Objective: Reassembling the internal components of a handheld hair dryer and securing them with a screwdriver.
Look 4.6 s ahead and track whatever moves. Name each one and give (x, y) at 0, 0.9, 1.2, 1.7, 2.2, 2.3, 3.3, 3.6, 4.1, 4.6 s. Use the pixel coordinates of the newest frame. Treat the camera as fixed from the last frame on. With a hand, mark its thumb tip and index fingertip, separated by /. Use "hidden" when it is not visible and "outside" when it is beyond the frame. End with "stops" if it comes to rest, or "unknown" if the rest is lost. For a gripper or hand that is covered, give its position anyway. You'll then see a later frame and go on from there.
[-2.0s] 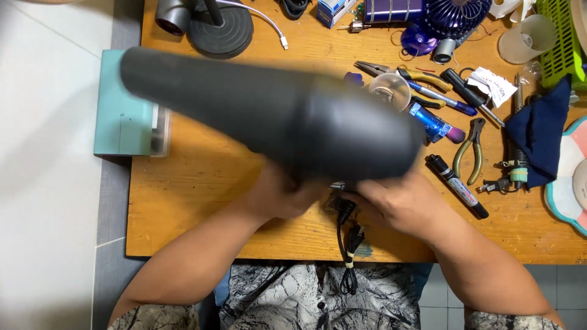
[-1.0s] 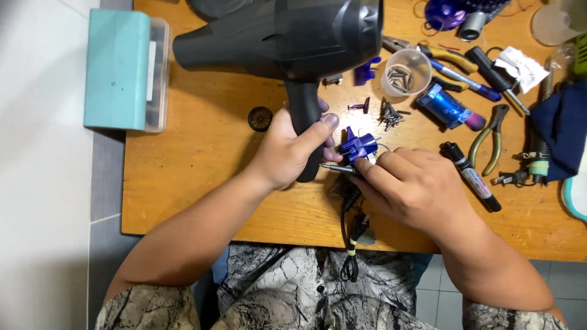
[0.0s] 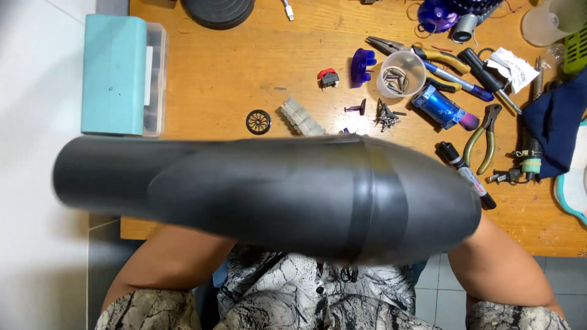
black hair dryer: (284, 197) (291, 59) (288, 175) (294, 62) (288, 122) (281, 86) (294, 105) (282, 126) (280, 162) (263, 133)
left hand: (343, 160)/(336, 147) (339, 134)/(330, 128) (330, 187)/(333, 180) (344, 142)/(339, 139) (338, 151)/(344, 138) (343, 150)/(346, 139) (341, 155)/(337, 156) (339, 151)/(333, 155) (342, 153)/(334, 167) (303, 143)/(300, 152)
right hand: (373, 191)/(389, 155) (356, 178)/(361, 172) (381, 197)/(380, 180) (363, 182)/(363, 176) (360, 179)/(362, 169) (359, 178)/(361, 167) (354, 179)/(363, 178) (356, 173)/(362, 171) (358, 179)/(362, 175) (358, 182)/(359, 173)

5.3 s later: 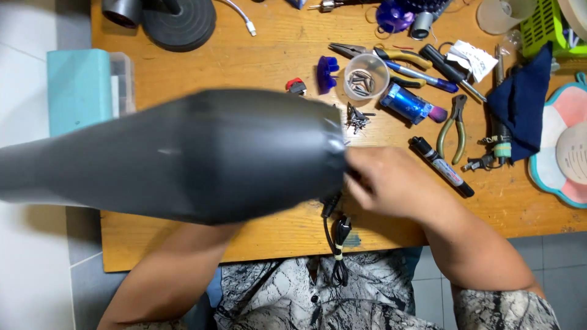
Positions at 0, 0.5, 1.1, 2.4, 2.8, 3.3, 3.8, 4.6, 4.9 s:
black hair dryer: (197, 160) (194, 120) (219, 100) (233, 89) (238, 90) (239, 92) (239, 89) stops
slim gray precision screwdriver: (353, 172) (375, 114) (368, 108) (349, 118) (371, 113) (385, 106) (381, 111) (369, 110) (363, 116)
left hand: (264, 168)/(267, 174) (294, 168)/(298, 176) (287, 173)/(290, 183) (289, 154)/(292, 141) stops
right hand: (351, 185)/(348, 176) (374, 134)/(384, 125) (368, 129)/(369, 111) (349, 141)/(354, 119) (357, 131)/(368, 125) (363, 127)/(360, 118) (360, 136)/(359, 119) (355, 135)/(363, 115) (360, 127)/(360, 116)

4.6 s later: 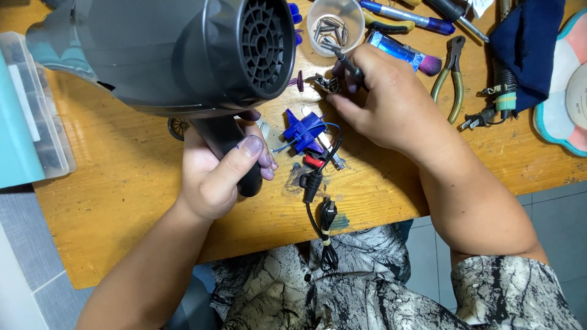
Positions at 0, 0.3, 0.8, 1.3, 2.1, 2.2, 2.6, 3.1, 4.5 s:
black hair dryer: (167, 57) (170, 58) (177, 58) (180, 61) (224, 71) (224, 68) (228, 83) (181, 60) (137, 65)
slim gray precision screwdriver: (349, 66) (342, 75) (343, 79) (384, 61) (360, 103) (362, 103) (364, 100) (364, 100) hidden
left hand: (256, 140)/(260, 123) (256, 141)/(259, 122) (259, 141)/(262, 123) (259, 144)/(264, 124) (297, 162)/(293, 145) (299, 162)/(296, 146) (304, 167)/(303, 164) (273, 133)/(274, 128) (244, 113)/(238, 106)
right hand: (335, 100)/(342, 73) (340, 90)/(338, 76) (340, 87)/(348, 83) (349, 73)/(359, 71) (309, 149)/(345, 141) (308, 149)/(344, 143) (292, 157)/(328, 154) (311, 122)/(345, 127) (337, 160)/(339, 160)

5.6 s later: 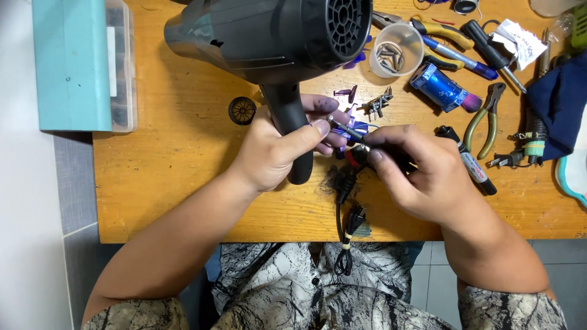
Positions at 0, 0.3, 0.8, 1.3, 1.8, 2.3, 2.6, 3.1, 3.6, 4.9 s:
black hair dryer: (273, 41) (270, 41) (274, 42) (273, 46) (274, 45) (276, 45) (275, 46) (286, 48) (305, 49) (285, 38)
slim gray precision screwdriver: (358, 137) (361, 143) (363, 140) (366, 141) (365, 141) (366, 141) (367, 141) (368, 145) (368, 147) (388, 138)
left hand: (328, 126)/(335, 109) (325, 127)/(328, 122) (327, 126)/(327, 120) (325, 127)/(327, 121) (326, 127)/(328, 124) (326, 128)/(328, 125) (325, 128)/(327, 125) (326, 132)/(331, 129) (329, 141)/(327, 148) (327, 131)/(321, 131)
right hand: (374, 155)/(371, 142) (374, 156)/(370, 142) (385, 155)/(369, 143) (386, 152)/(375, 142) (383, 153)/(373, 144) (382, 152)/(371, 145) (384, 154)/(372, 145) (380, 154)/(376, 139) (380, 154)/(378, 141) (401, 152)/(397, 131)

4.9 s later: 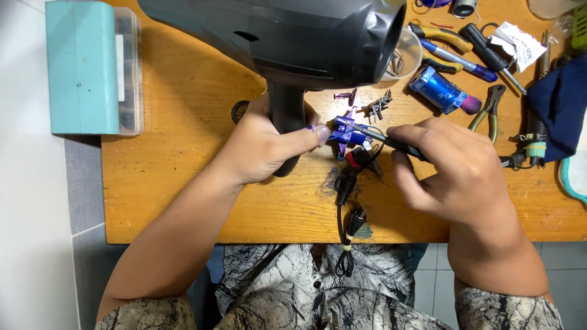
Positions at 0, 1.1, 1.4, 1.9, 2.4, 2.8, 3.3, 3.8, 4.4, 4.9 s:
black hair dryer: (284, 44) (300, 56) (294, 42) (285, 37) (299, 43) (296, 40) (295, 36) (294, 25) (302, 27) (314, 37)
slim gray precision screwdriver: (387, 140) (377, 128) (398, 125) (389, 113) (392, 113) (394, 108) (392, 107) (402, 97) (397, 102) (398, 106)
left hand: (326, 133)/(320, 133) (346, 146)/(318, 157) (341, 136)/(322, 143) (337, 130)/(318, 131) (339, 131)/(322, 147) (334, 129)/(319, 130) (332, 127)/(314, 111) (339, 128)/(330, 89) (334, 145)/(324, 117) (331, 150)/(321, 132)
right hand: (400, 154)/(395, 133) (386, 140)/(388, 122) (410, 134)/(428, 126) (414, 118)/(409, 116) (417, 116)/(415, 120) (417, 116)/(413, 106) (411, 117)/(417, 109) (419, 107)/(429, 102) (420, 111)/(426, 105) (429, 106)/(426, 121)

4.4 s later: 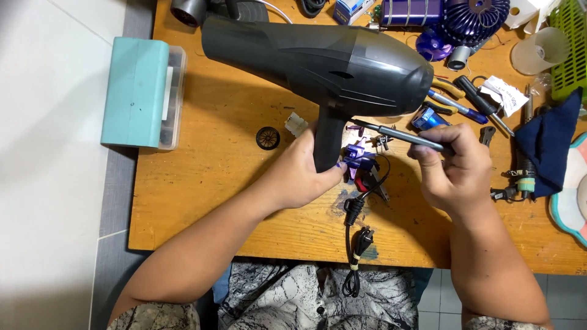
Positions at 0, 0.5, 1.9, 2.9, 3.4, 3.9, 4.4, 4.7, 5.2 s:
black hair dryer: (326, 72) (335, 80) (331, 76) (312, 134) (332, 80) (295, 192) (334, 79) (323, 85) (320, 77)
slim gray precision screwdriver: (402, 136) (403, 140) (403, 138) (456, 157) (400, 139) (452, 172) (399, 141) (413, 147) (405, 147)
left hand: (348, 168)/(338, 145) (344, 173)/(335, 157) (343, 172)/(336, 155) (347, 173)/(339, 178) (354, 173)/(345, 151) (351, 172)/(343, 175) (352, 171)/(336, 161) (350, 171)/(332, 158) (345, 167)/(336, 147)
right hand: (422, 145)/(427, 140) (430, 141)/(427, 154) (417, 148)/(430, 135) (434, 153)/(437, 161) (415, 150)/(424, 143) (421, 187)/(429, 169) (415, 149)/(421, 148) (425, 151)/(426, 152) (413, 159)/(420, 147)

